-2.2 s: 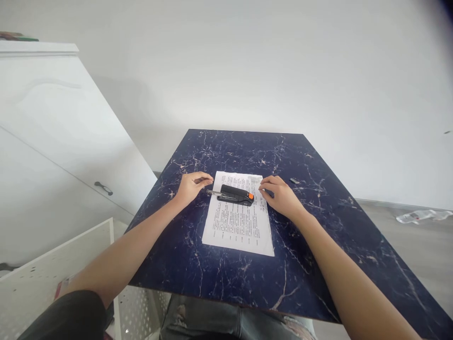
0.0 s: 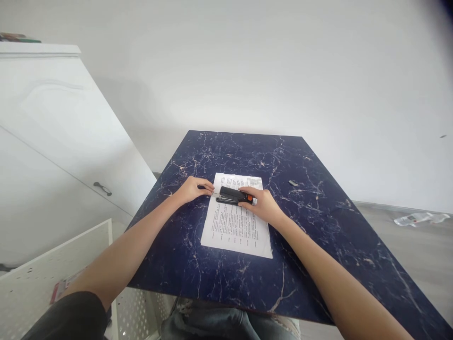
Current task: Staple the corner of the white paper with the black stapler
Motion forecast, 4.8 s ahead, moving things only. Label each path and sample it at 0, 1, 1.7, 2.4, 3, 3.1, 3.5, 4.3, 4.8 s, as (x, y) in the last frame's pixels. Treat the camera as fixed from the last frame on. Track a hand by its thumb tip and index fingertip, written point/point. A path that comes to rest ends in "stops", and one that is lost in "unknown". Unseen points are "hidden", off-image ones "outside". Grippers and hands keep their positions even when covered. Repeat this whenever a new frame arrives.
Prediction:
black stapler with orange button: (235, 196) (234, 194) (236, 196) (236, 196) (258, 204) (278, 210) (309, 218) (305, 217) (216, 207)
white printed paper sheets: (237, 214) (237, 214) (237, 214) (238, 213) (263, 222) (284, 230) (314, 237) (308, 237) (220, 224)
left hand: (213, 193)/(215, 189) (221, 188)/(226, 180) (220, 186)/(223, 183) (219, 187)/(222, 186) (218, 184)/(219, 184) (218, 184)/(219, 186) (219, 185)/(218, 190) (214, 178)/(215, 185) (168, 169)/(164, 169)
right hand: (241, 202)/(238, 190) (237, 199)/(231, 186) (261, 183)/(258, 180) (257, 186)/(255, 179) (263, 214)/(260, 206) (281, 220)/(277, 210) (359, 204)/(353, 214) (311, 227)/(301, 209) (214, 214)/(213, 205)

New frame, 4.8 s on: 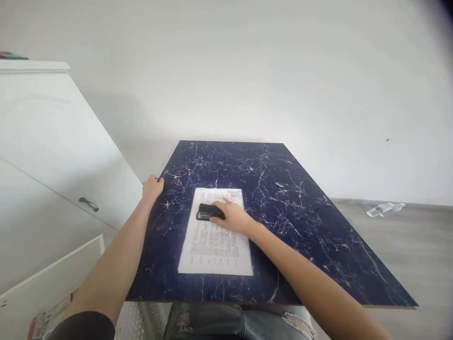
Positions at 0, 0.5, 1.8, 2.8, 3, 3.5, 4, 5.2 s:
black stapler with orange button: (213, 212) (183, 212) (183, 212) (233, 206) (263, 186) (266, 194) (260, 194) (251, 193)
white printed paper sheets: (217, 230) (185, 228) (190, 230) (231, 234) (234, 235) (233, 236) (232, 240) (238, 242)
left hand: (162, 179)/(158, 179) (164, 180)/(159, 179) (162, 182)/(159, 180) (218, 191)/(220, 192) (226, 196)/(225, 190) (228, 196)/(228, 192) (229, 197)/(229, 193) (230, 199)/(229, 196)
right hand: (212, 218)/(209, 211) (241, 178)/(241, 177) (171, 193)/(173, 191) (233, 209)/(232, 203) (260, 189)/(260, 184) (265, 198)/(261, 193) (253, 197)/(252, 193) (248, 185)/(249, 194)

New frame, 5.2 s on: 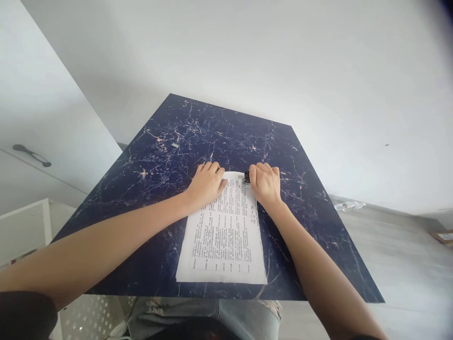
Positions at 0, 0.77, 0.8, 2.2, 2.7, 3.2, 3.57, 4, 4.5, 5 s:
black stapler with orange button: (253, 177) (250, 177) (250, 177) (255, 174) (271, 179) (282, 167) (270, 159) (248, 167) (236, 173) (237, 175)
white printed paper sheets: (224, 226) (224, 226) (224, 226) (225, 225) (225, 226) (224, 218) (229, 213) (233, 207) stops
left hand: (226, 180)/(226, 176) (225, 180)/(224, 175) (225, 180)/(224, 175) (226, 180)/(225, 174) (226, 179)/(228, 171) (229, 186)/(232, 180) (230, 195)/(237, 182) (234, 191)/(230, 171) (219, 166)/(221, 165) (212, 161)/(217, 164)
right hand: (252, 167)/(250, 178) (250, 167)/(250, 179) (250, 167)/(250, 179) (257, 165)/(254, 176) (266, 181)/(267, 179) (285, 172)/(286, 169) (274, 164)/(273, 163) (253, 171)/(253, 167) (241, 178)/(242, 170) (253, 169)/(247, 169)

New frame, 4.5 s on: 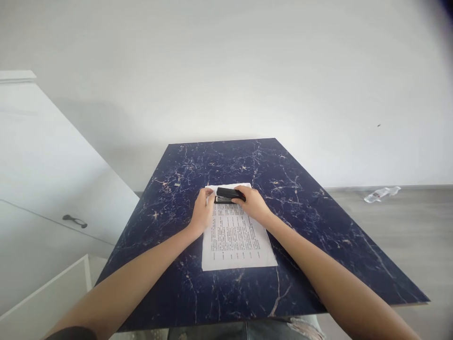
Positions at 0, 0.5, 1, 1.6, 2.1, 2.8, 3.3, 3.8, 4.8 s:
small strip of staples: hidden hidden hidden hidden hidden (279, 188) (279, 188) (257, 183) (283, 178)
left hand: (213, 194)/(214, 193) (206, 192)/(212, 193) (203, 188)/(210, 187) (192, 185)/(199, 181) (199, 184)/(205, 183) (233, 210)/(232, 213) (234, 214)/(233, 221) (191, 188)/(194, 196) (177, 192)/(184, 186)
right hand: (235, 199)/(234, 192) (242, 189)/(238, 190) (240, 191)/(238, 192) (237, 195)/(237, 187) (239, 201)/(228, 194) (228, 205)/(229, 199) (237, 218)/(226, 211) (258, 186)/(257, 182) (283, 182)/(281, 178)

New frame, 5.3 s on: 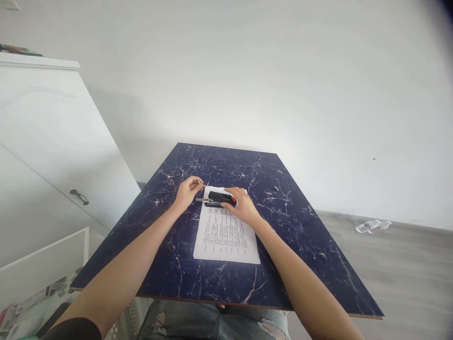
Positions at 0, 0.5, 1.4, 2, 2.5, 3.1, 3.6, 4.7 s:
black stapler with orange button: (221, 199) (226, 198) (226, 198) (228, 199) (228, 198) (229, 198) (248, 204) (293, 212)
white printed paper sheets: (226, 224) (226, 224) (226, 224) (226, 224) (226, 224) (227, 224) (248, 230) (293, 237)
left hand: (203, 184)/(202, 183) (212, 198)/(210, 197) (211, 199)/(210, 198) (204, 197)/(205, 194) (214, 197)/(214, 196) (210, 191)/(208, 191) (210, 191)/(209, 192) (218, 196)/(208, 206)
right hand: (227, 201)/(225, 190) (230, 203)/(228, 193) (230, 203)/(228, 193) (232, 206)/(231, 192) (233, 207)/(232, 193) (234, 208)/(234, 198) (254, 214)/(254, 206) (213, 212)/(214, 215)

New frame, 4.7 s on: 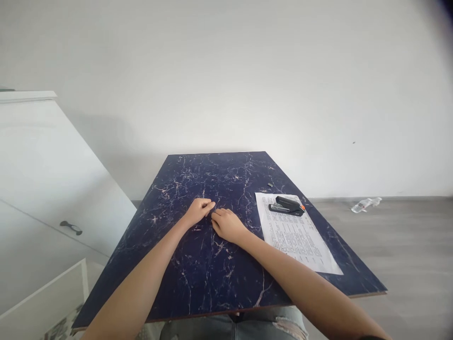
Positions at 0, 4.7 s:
left hand: (215, 203)/(206, 215) (212, 209)/(215, 213)

